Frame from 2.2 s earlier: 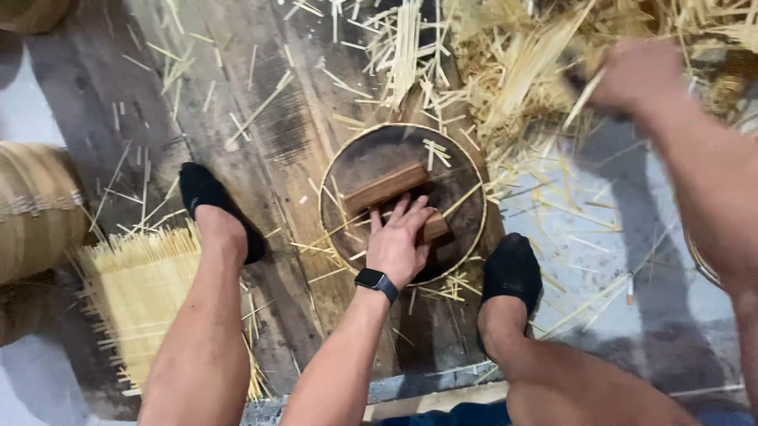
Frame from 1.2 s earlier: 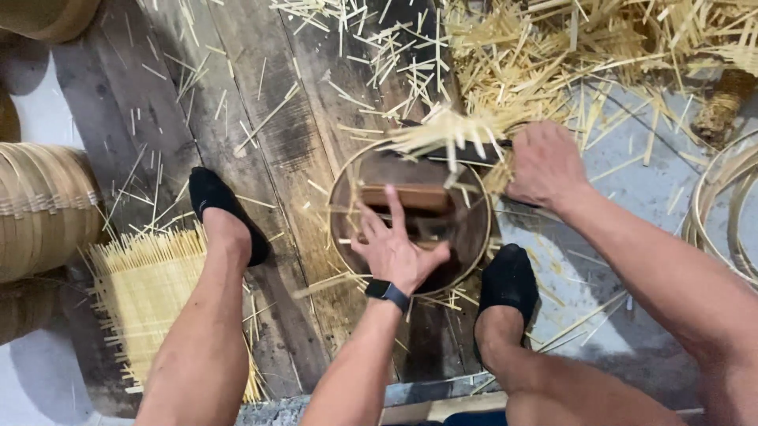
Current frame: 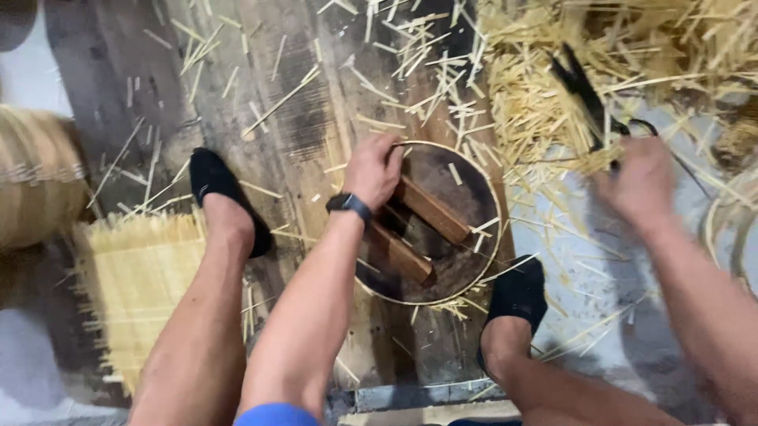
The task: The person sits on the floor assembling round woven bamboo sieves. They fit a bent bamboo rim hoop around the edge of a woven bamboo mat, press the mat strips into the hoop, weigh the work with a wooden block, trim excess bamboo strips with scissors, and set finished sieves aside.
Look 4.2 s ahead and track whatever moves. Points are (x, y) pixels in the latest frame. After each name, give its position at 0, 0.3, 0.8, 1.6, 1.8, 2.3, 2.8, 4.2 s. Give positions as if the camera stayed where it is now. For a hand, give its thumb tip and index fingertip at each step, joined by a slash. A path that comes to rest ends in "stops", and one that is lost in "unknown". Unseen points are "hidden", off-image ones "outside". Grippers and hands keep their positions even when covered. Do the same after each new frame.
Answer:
large black scissors: (598, 116) (589, 127) (589, 127) (589, 127) (589, 127) (589, 127) (589, 127) (587, 147)
round dark wooden mold with two handles: (422, 222) (415, 230) (409, 231) (424, 217) (426, 201) (425, 186) (421, 198) (419, 213)
round woven bamboo sieve: (422, 222) (415, 230) (409, 231) (424, 217) (426, 201) (425, 186) (421, 198) (419, 213)
left hand: (401, 149)/(399, 137) (436, 157)/(421, 153) (376, 145)/(370, 154) (355, 244)/(351, 254) (364, 246)/(362, 256) (399, 260)/(400, 267) (237, 230)/(251, 220) (414, 227)/(352, 203)
right hand: (591, 179)/(624, 154) (485, 214)/(492, 213) (483, 234)/(501, 239) (496, 241)/(506, 247) (509, 214)/(514, 213) (506, 209)/(512, 209) (645, 148)/(619, 158) (596, 191)/(623, 156)

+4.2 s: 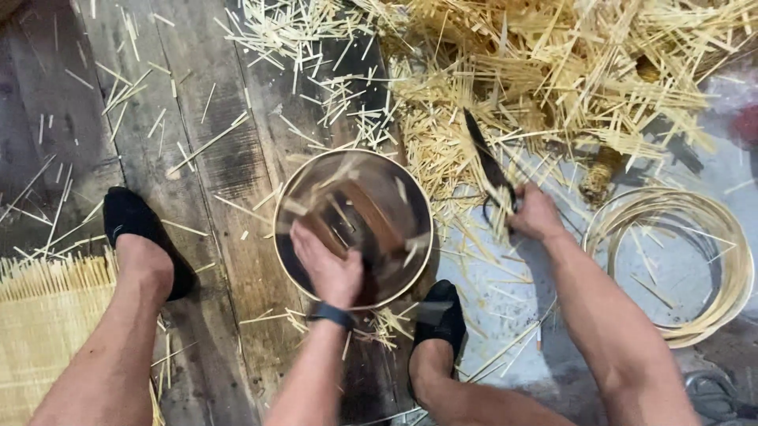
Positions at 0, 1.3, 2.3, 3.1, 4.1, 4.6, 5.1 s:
large black scissors: (497, 180) (448, 181) (495, 132) stops
round dark wooden mold with two handles: (353, 228) (353, 238) (353, 224) (416, 214) (464, 265) (441, 251) (376, 215)
round woven bamboo sieve: (353, 228) (358, 237) (349, 222) (385, 170) outside outside outside
left hand: (350, 245)/(290, 222) (372, 221)/(366, 196) (264, 226)/(289, 234) (346, 225)/(336, 182) unknown
right hand: (507, 215)/(524, 187) (484, 195)/(486, 185) (349, 268)/(349, 239) (382, 225)/(384, 190) (485, 267)/(472, 224) (494, 238)/(467, 217) (469, 209)/(444, 203)

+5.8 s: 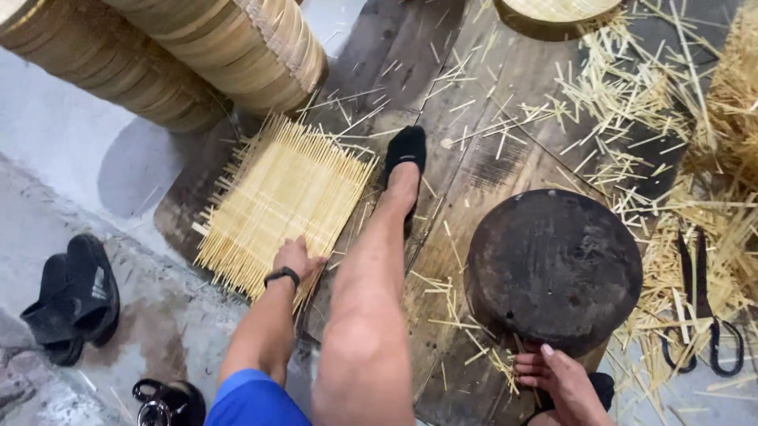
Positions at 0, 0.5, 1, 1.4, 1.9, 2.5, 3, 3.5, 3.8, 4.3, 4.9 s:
square woven bamboo mat: (284, 207) (277, 192) (597, 132) (562, 257) (548, 262) (527, 255) (543, 250) stops
thin bamboo rim hoop: hidden hidden hidden hidden hidden outside (728, 239) (610, 258) (590, 231) (547, 245) (526, 256)
left hand: (323, 256)/(299, 237) (271, 223)/(268, 220) (436, 213)/(460, 198) (478, 265)/(475, 249) (464, 233)/(457, 227) (465, 228)/(438, 185) (543, 198)/(570, 215) (489, 188)/(497, 206) (477, 185)/(487, 202) (468, 202)/(467, 202) (460, 223)/(456, 214)
right hand: (549, 341)/(531, 351) (552, 346)/(532, 352) (678, 325)/(619, 308) (617, 315)/(621, 303) (637, 330)/(649, 329) outside (755, 383)/(739, 360) outside outside/(704, 274) (638, 284)/(636, 279) (602, 289)/(610, 288)

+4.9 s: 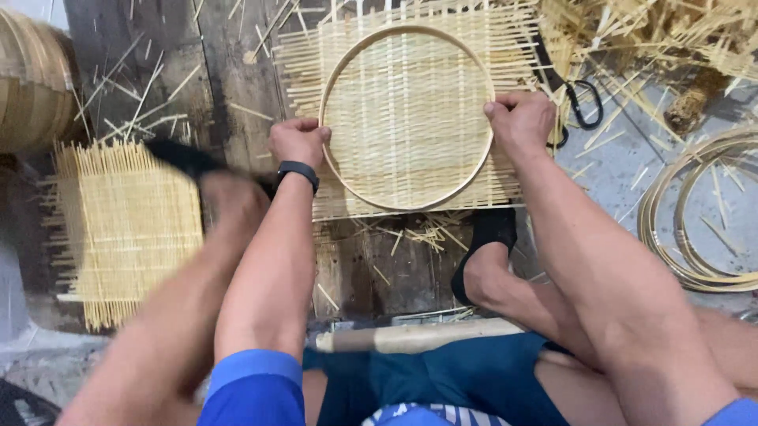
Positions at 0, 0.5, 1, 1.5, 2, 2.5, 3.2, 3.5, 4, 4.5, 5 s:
square woven bamboo mat: (409, 112) (409, 112) (409, 112) (432, 97) (420, 111) (418, 112) (421, 135) (413, 135) (376, 130) (396, 113) (408, 128)
thin bamboo rim hoop: (406, 118) (407, 119) (405, 121) (426, 108) (417, 121) (418, 116) (419, 136) (412, 136) (376, 130) (396, 113) (408, 125)
left hand: (325, 129)/(316, 122) (325, 132)/(319, 125) (322, 132)/(316, 128) (398, 20)/(394, 22) (393, 39)/(391, 38) (399, 25)/(396, 34) (398, 38)/(384, 61) (360, 41)/(348, 79) (287, 104)/(283, 106) (298, 82)/(305, 84) (292, 99)/(311, 101)
right hand: (489, 104)/(497, 97) (492, 106)/(498, 99) (492, 112)/(496, 106) (394, 214)/(383, 162) (394, 209)/(379, 169) (432, 48)/(433, 20) (456, 51)/(472, 83) (464, 43)/(476, 81) (577, 99)/(584, 103) (479, 101)/(482, 118) (517, 108)/(488, 112)

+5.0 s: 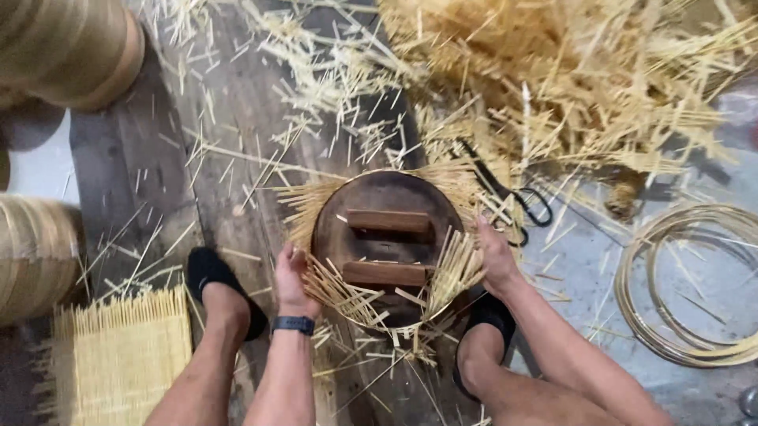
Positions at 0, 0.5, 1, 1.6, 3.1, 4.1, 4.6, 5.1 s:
large black scissors: (502, 193) (505, 210) (534, 269) (454, 234) (466, 224) (459, 234) (464, 228) (457, 230)
round dark wooden mold with two handles: (387, 248) (382, 261) (374, 268) (378, 259) (388, 278) (378, 285) (370, 282) (375, 285)
square woven bamboo mat: (387, 254) (382, 268) (374, 270) (378, 263) (383, 279) (376, 285) stops
thin bamboo rim hoop: (387, 251) (382, 263) (374, 270) (378, 261) (388, 278) (378, 285) (370, 282) (375, 285)
left hand: (282, 246)/(301, 241) (409, 237)/(340, 242) (405, 267)/(330, 243) (411, 260)/(341, 233) (419, 285)/(364, 241) (393, 331)/(423, 270) (417, 286)/(361, 251) (412, 317)/(388, 253)
right hand: (483, 223)/(459, 228) (512, 244)/(528, 224) (512, 297)/(539, 295) (476, 266)/(496, 242) (494, 251)/(502, 239) (482, 242)/(492, 233) (481, 235)/(487, 232) (474, 240)/(485, 235)

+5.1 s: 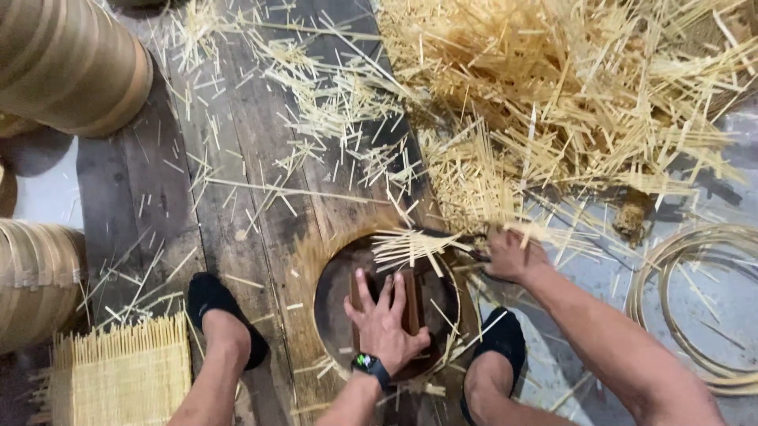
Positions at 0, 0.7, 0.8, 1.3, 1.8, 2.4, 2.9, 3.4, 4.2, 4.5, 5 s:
large black scissors: (468, 245) (471, 248) (472, 250) (477, 256) (539, 207) (530, 212) stops
round dark wooden mold with two handles: (386, 304) (392, 299) (392, 303) (392, 307) (398, 313) (409, 308) (407, 319) (413, 311) (400, 265) (405, 271) (413, 275)
square woven bamboo mat: (386, 302) (392, 299) (392, 303) (392, 307) (398, 313) (409, 308) (407, 319) (413, 311) (400, 265) (405, 271) (401, 252)
thin bamboo rim hoop: (386, 304) (392, 299) (392, 303) (392, 307) (398, 313) (409, 308) (407, 319) (413, 311) (400, 265) (405, 271) (401, 255)
left hand: (424, 336)/(399, 271) (415, 323)/(397, 271) (413, 294)/(371, 263) (416, 296)/(405, 276) (395, 272)/(381, 254) (402, 238)/(393, 238) (333, 258)/(328, 267) (340, 303)/(331, 306) (383, 335)/(377, 341) (368, 325)/(375, 334) (369, 308)/(358, 273)
right hand: (485, 254)/(496, 249) (487, 262)/(490, 246) (491, 265)/(498, 241) (497, 252)/(501, 244) (524, 231)/(559, 224) (462, 277)/(473, 282) (487, 272)/(488, 274) (474, 301)/(480, 302) (469, 280)/(474, 282) (451, 281)/(467, 255) (391, 311)/(393, 279)

